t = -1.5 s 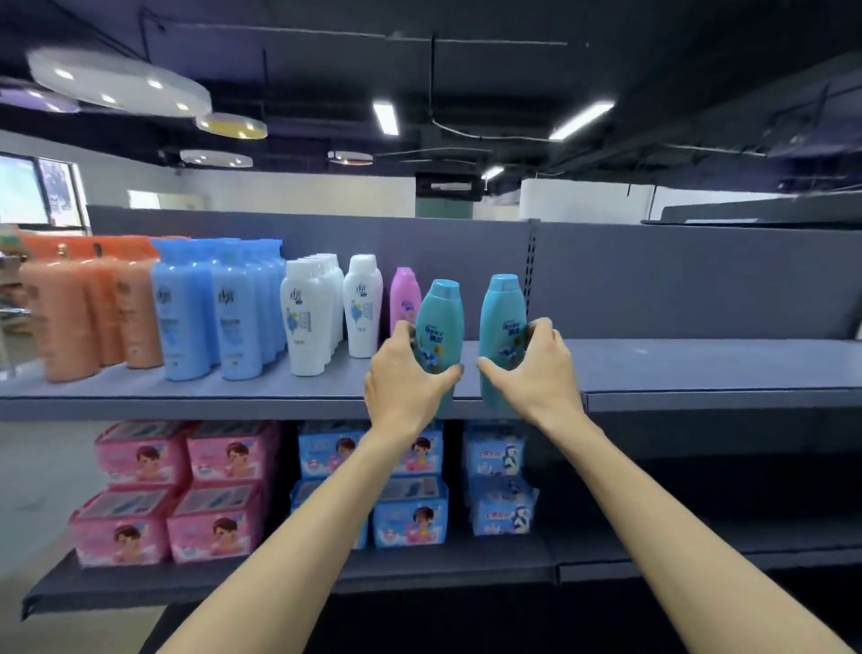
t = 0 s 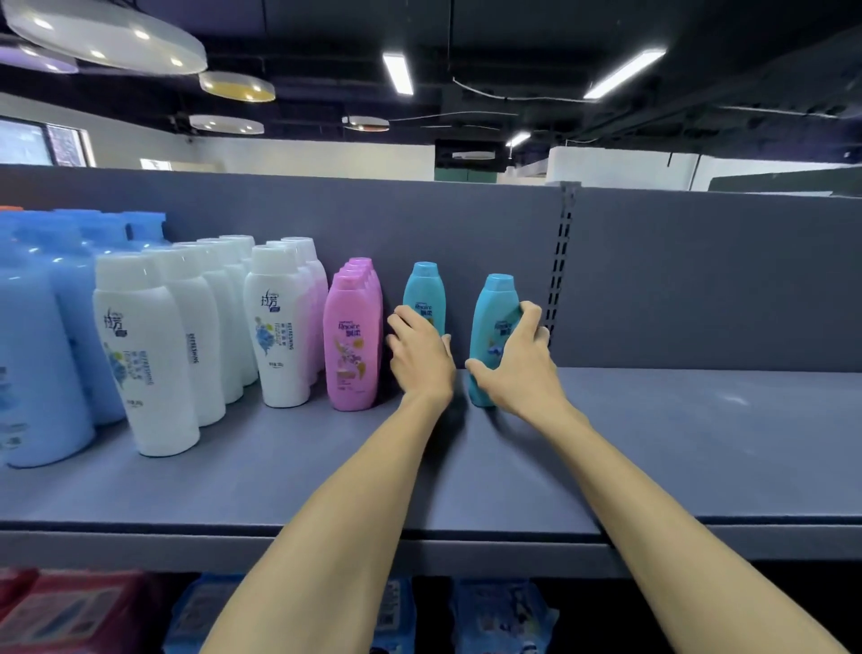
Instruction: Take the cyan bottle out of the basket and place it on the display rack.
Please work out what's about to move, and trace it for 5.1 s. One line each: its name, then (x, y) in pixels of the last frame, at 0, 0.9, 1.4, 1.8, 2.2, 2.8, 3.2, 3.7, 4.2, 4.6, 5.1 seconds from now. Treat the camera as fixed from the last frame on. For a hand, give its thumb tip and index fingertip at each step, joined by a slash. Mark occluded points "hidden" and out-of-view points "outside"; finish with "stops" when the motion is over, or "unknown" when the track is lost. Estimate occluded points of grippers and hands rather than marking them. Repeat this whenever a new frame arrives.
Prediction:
cyan bottle: (494, 338) (442, 331) (423, 324) (405, 329) stops
left hand: (448, 335)/(406, 318) (400, 387)/(395, 365) (344, 399)/(336, 374) (340, 406)/(330, 376) (234, 573)/(227, 527) outside outside outside outside outside outside
right hand: (470, 363)/(510, 315) (422, 354)/(461, 315) (403, 346)/(447, 307) (374, 366)/(424, 330) (277, 579)/(315, 505) outside outside outside outside outside outside

